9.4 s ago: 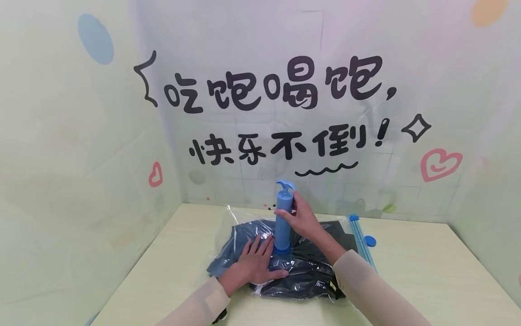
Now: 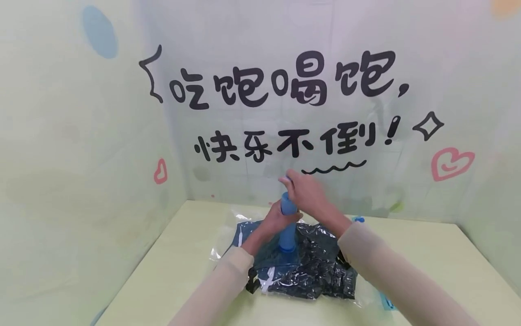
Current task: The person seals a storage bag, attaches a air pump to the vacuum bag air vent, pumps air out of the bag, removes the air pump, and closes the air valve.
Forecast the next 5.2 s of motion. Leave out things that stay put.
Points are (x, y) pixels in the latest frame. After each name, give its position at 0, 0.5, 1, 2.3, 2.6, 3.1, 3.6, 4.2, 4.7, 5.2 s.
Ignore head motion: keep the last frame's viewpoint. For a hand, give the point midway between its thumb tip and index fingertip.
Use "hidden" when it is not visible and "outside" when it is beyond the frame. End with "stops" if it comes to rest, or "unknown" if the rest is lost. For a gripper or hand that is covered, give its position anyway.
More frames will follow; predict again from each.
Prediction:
left hand: (294, 206) (294, 210) (292, 205) (275, 243) stops
right hand: (278, 180) (279, 179) (274, 191) (279, 200) (278, 201) (279, 203) (280, 204) (283, 200) stops

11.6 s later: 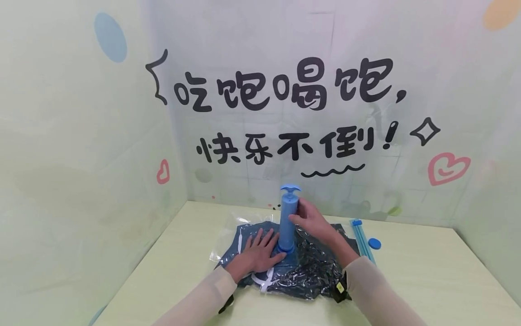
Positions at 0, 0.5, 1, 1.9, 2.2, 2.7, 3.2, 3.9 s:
blue hand air pump: (287, 219) (290, 218) (289, 218) (288, 217) (288, 218) (289, 217) (290, 216) (336, 219)
right hand: (280, 205) (280, 202) (281, 205) (284, 202) (279, 200) (282, 202) (284, 200) (324, 195)

